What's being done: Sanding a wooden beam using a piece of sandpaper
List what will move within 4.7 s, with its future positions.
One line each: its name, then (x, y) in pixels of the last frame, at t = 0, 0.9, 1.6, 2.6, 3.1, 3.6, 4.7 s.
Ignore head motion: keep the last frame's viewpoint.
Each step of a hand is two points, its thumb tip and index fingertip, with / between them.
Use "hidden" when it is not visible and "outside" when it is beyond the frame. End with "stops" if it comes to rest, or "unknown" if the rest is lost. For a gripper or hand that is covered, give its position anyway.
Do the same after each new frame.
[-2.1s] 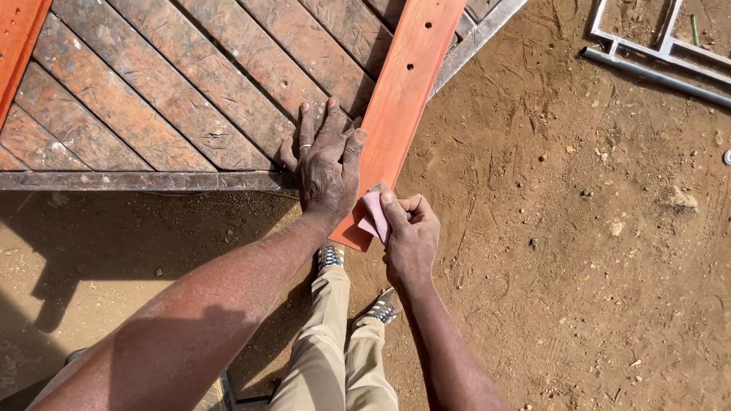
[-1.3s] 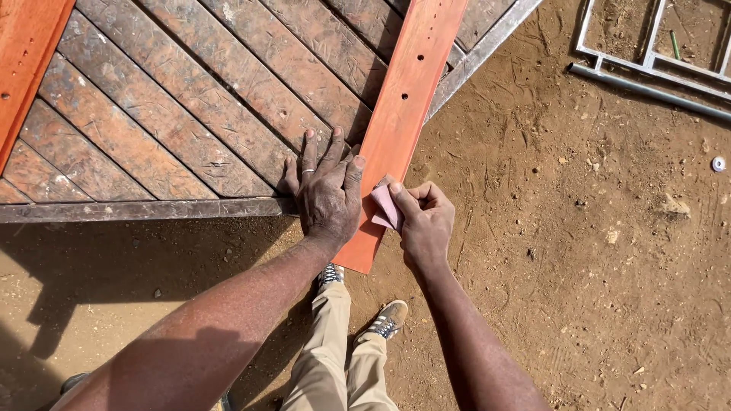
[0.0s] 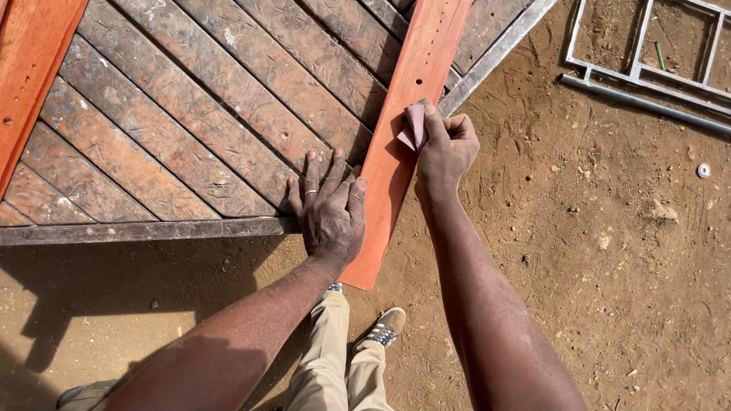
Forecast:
folded piece of sandpaper: (413, 126) (407, 151) (423, 105) (380, 240) (357, 341) hidden (303, 287)
salmon-pink wooden beam with pinholes: (405, 120) (412, 99) (410, 110) (404, 115) (398, 140) (402, 135) (414, 88)
left hand: (364, 181)/(355, 176) (362, 180)/(355, 172) (365, 179)/(359, 167) (361, 183)/(360, 179) (363, 183)/(362, 179) (365, 182)/(356, 176) (297, 271)/(298, 275)
right hand: (419, 100)/(426, 125) (420, 127)/(426, 148) (437, 82)/(443, 108) (391, 218)/(409, 249) (363, 323)/(384, 346) (403, 235)/(391, 245) (328, 274)/(330, 270)

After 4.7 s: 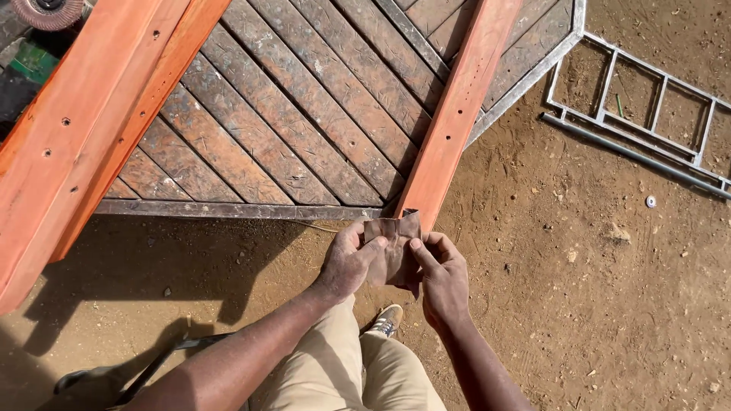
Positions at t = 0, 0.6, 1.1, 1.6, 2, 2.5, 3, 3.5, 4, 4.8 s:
folded piece of sandpaper: (392, 249) (368, 224) (415, 219) (408, 206) (415, 171) (413, 164) (423, 126) (427, 130) (446, 89) (468, 38)
salmon-pink wooden beam with pinholes: (459, 114) (459, 114) (459, 114) (459, 114) (457, 113) (461, 108) (465, 103) (470, 88) (472, 88) (477, 74)
left hand: (389, 237)/(388, 241) (350, 233)/(343, 236) (422, 237)/(410, 233) (403, 209)/(395, 206) (425, 176)/(408, 170) (420, 167)/(413, 167) (429, 126)/(420, 136) (435, 130)/(425, 138) (453, 93)/(448, 94) (479, 40)/(468, 46)
right hand: (411, 240)/(411, 238) (432, 317)/(419, 319) (467, 298)/(452, 305) (472, 281)/(470, 287) (487, 37)/(514, 39) (488, 37)/(508, 44) (488, 31)/(512, 41) (488, 34)/(505, 42) stops

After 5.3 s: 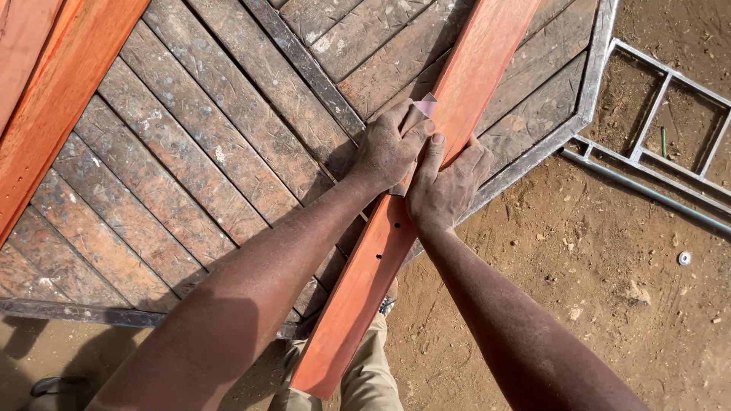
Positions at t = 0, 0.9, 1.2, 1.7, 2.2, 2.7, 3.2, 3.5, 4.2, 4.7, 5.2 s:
folded piece of sandpaper: (417, 115) (423, 106) (457, 53) (454, 52) (433, 85) (345, 274) (304, 345) (384, 207) (415, 170) (499, 60) outside
salmon-pink wooden beam with pinholes: (425, 171) (430, 163) (455, 130) (457, 122) (438, 147) (428, 176) (414, 191) (413, 196) (441, 143) (513, 21) outside
left hand: (430, 123)/(423, 114) (447, 105)/(427, 106) (477, 57)/(445, 65) (471, 57)/(445, 70) (448, 89)/(433, 102) (347, 281)/(334, 279) (314, 353)/(291, 353) (384, 232)/(365, 213) (428, 174)/(382, 129) (510, 66)/(478, 12) (550, 6)/outside
right hand: (439, 137)/(464, 136) (446, 137)/(469, 134) (449, 141)/(468, 135) (448, 141)/(470, 133) (453, 137)/(469, 134) (452, 141)/(467, 138) (447, 133)/(464, 134) (447, 136)/(462, 139) (455, 149)/(457, 147) outside outside

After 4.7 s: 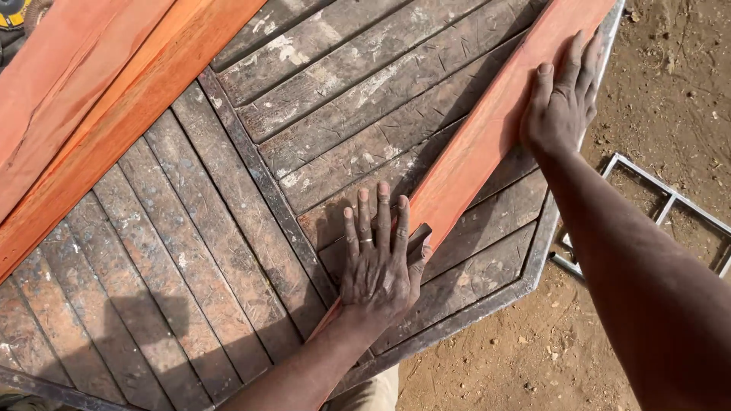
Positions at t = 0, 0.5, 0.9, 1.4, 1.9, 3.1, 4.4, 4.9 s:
folded piece of sandpaper: (418, 242) (463, 181) (553, 33) (499, 77) outside outside (716, 6) outside
salmon-pink wooden beam with pinholes: (457, 183) (493, 111) (535, 62) (519, 76) outside outside outside outside
left hand: (429, 247)/(404, 197) (477, 195)/(460, 126) (563, 38)/outside (504, 78)/(467, 29) outside outside outside outside/(524, 7)
right hand: (549, 64)/(583, 31) (553, 58)/(583, 23) (552, 61)/(587, 30) outside outside outside outside outside

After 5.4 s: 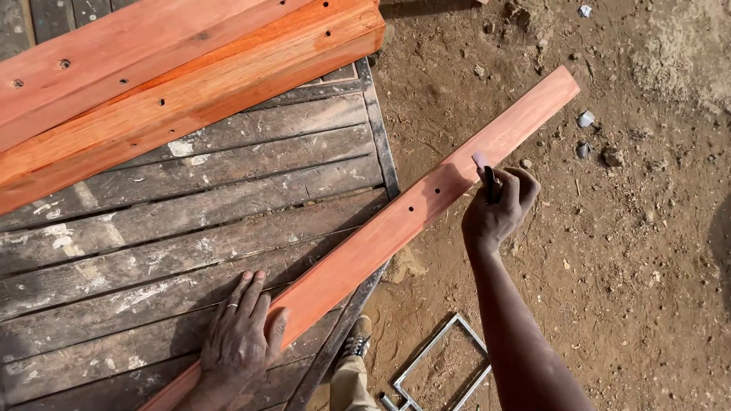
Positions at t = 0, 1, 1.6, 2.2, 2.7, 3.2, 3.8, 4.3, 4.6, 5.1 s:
folded piece of sandpaper: (485, 176) (570, 75) (436, 153) (292, 316) (364, 363) (318, 372) (359, 255) (150, 52) (155, 57) (218, 126)
salmon-pink wooden beam with pinholes: (337, 274) (370, 247) (344, 264) (265, 321) outside outside outside outside stops
pale pink wooden beam: (108, 63) (108, 63) (108, 63) (108, 63) (108, 63) (108, 63) (108, 63) outside outside (35, 224)
deep orange wooden beam: (166, 79) (166, 79) (166, 79) (166, 79) (166, 79) (166, 79) (166, 79) (166, 79) (166, 79) outside
left hand: (286, 311)/(270, 296) (287, 307)/(270, 295) (286, 309)/(269, 297) (263, 302)/(259, 279) outside outside outside outside outside outside
right hand: (486, 168)/(488, 173) (573, 83)/(577, 66) (443, 179)/(446, 148) (291, 336)/(266, 296) (384, 310)/(383, 343) (308, 350)/(327, 347) (330, 203)/(356, 203) (118, 34)/(108, 5) (76, 18)/(119, 25) (150, 94)/(195, 93)

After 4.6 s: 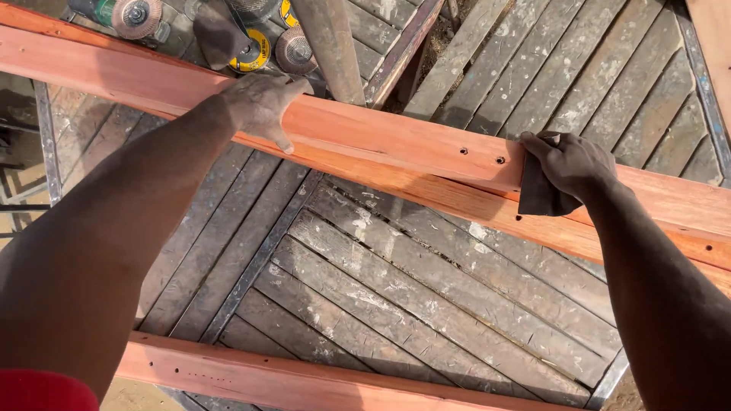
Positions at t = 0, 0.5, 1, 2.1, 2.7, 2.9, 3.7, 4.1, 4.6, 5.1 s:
folded piece of sandpaper: (541, 186) (538, 268) (545, 283) outside outside outside (529, 217) (462, 251) (456, 381) outside
salmon-pink wooden beam with pinholes: (331, 386) (331, 386) (331, 386) outside outside (375, 400) (353, 155) (347, 147) (383, 155) (383, 155)
pale pink wooden beam: (365, 137) (351, 204) (334, 219) (315, 206) stops
orange wooden beam: (371, 177) (371, 177) (371, 177) (371, 177) (371, 177) (371, 177) (371, 177) (371, 177) (308, 242) (293, 280)
deep orange wooden beam: (91, 37) (113, 100) (380, 248) (285, 217) stops
left hand: (285, 156)/(301, 95) (283, 216)/(304, 166) (287, 232)/(310, 185) outside/(249, 376) outside/(302, 371) (263, 394)/(275, 364) (206, 122)/(220, 80) (239, 138)/(220, 84) (309, 265)/(292, 218) (284, 316)/(287, 280)
right hand: (529, 136)/(532, 140) (523, 218)/(534, 220) (533, 232)/(560, 244) outside/(523, 404) outside outside (466, 205)/(483, 170) (439, 215)/(456, 203) (444, 343)/(455, 296) outside/(432, 385)

